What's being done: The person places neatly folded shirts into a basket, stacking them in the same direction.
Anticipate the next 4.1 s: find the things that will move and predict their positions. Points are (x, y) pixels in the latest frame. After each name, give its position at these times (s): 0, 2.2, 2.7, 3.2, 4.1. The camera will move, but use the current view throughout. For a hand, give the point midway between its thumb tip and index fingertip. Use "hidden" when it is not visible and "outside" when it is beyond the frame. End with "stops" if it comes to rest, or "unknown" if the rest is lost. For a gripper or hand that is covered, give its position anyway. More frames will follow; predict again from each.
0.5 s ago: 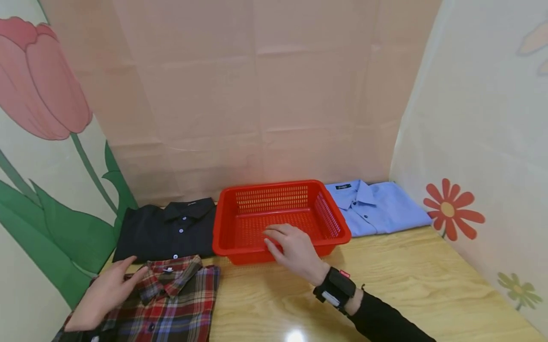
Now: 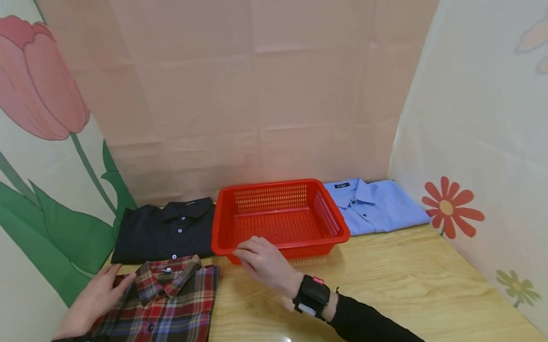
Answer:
folded red plaid shirt: (152, 310) (153, 307) (154, 305) (154, 290) (173, 251)
right hand: (249, 258) (211, 295) (204, 280) (203, 264) (233, 217)

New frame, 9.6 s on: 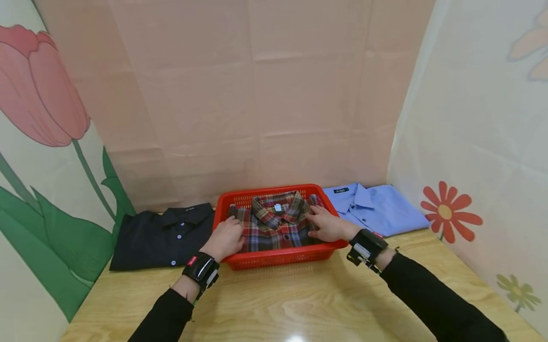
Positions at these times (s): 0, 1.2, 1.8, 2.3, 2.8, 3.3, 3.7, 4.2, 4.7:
left hand: (257, 237) (258, 247) (259, 232) (256, 229) (248, 234) (234, 231) (219, 231) (202, 250) (197, 254)
right hand: (321, 223) (321, 236) (308, 227) (297, 225) (292, 228) (282, 232) (261, 237) (246, 243) (236, 249)

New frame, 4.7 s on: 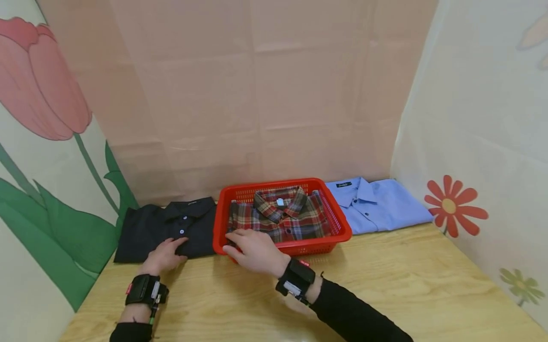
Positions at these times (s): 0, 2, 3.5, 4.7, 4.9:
folded black shirt: (168, 230) (166, 241) (165, 248) (167, 256) (166, 256)
left hand: (200, 248) (144, 250) (142, 257) (150, 247) (150, 246)
right hand: (238, 243) (216, 258) (220, 256) (218, 254) (214, 254)

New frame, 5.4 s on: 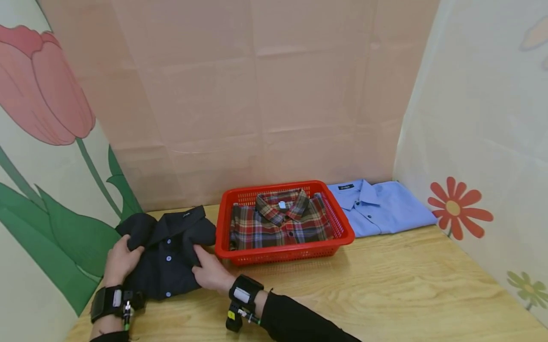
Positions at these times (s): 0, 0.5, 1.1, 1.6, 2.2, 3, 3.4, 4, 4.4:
folded black shirt: (164, 256) (161, 250) (164, 238) (177, 230) (197, 223) (228, 220) (240, 219) (246, 221) (254, 218)
left hand: (150, 241) (148, 239) (149, 233) (157, 222) (170, 215) (200, 210) (212, 208) (222, 206) (231, 202)
right hand: (205, 256) (199, 252) (206, 228) (228, 216) (252, 211) (281, 205) (293, 205) (298, 204) (302, 204)

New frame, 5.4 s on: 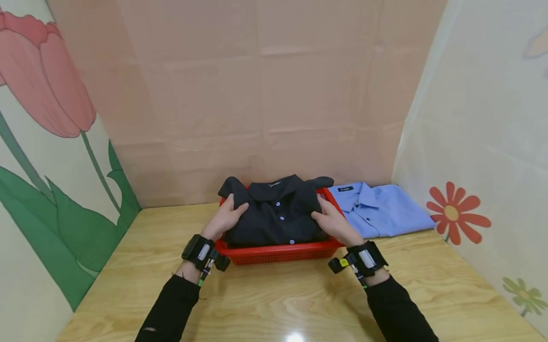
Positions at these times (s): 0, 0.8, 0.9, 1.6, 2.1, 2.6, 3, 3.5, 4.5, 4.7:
left hand: (253, 197) (257, 209) (259, 209) (263, 218) (262, 222) (258, 224) (261, 220) (266, 215) (315, 226) (323, 227)
right hand: (325, 201) (336, 201) (336, 203) (327, 218) (328, 209) (333, 209) (336, 200) (352, 202) (361, 211) (362, 211)

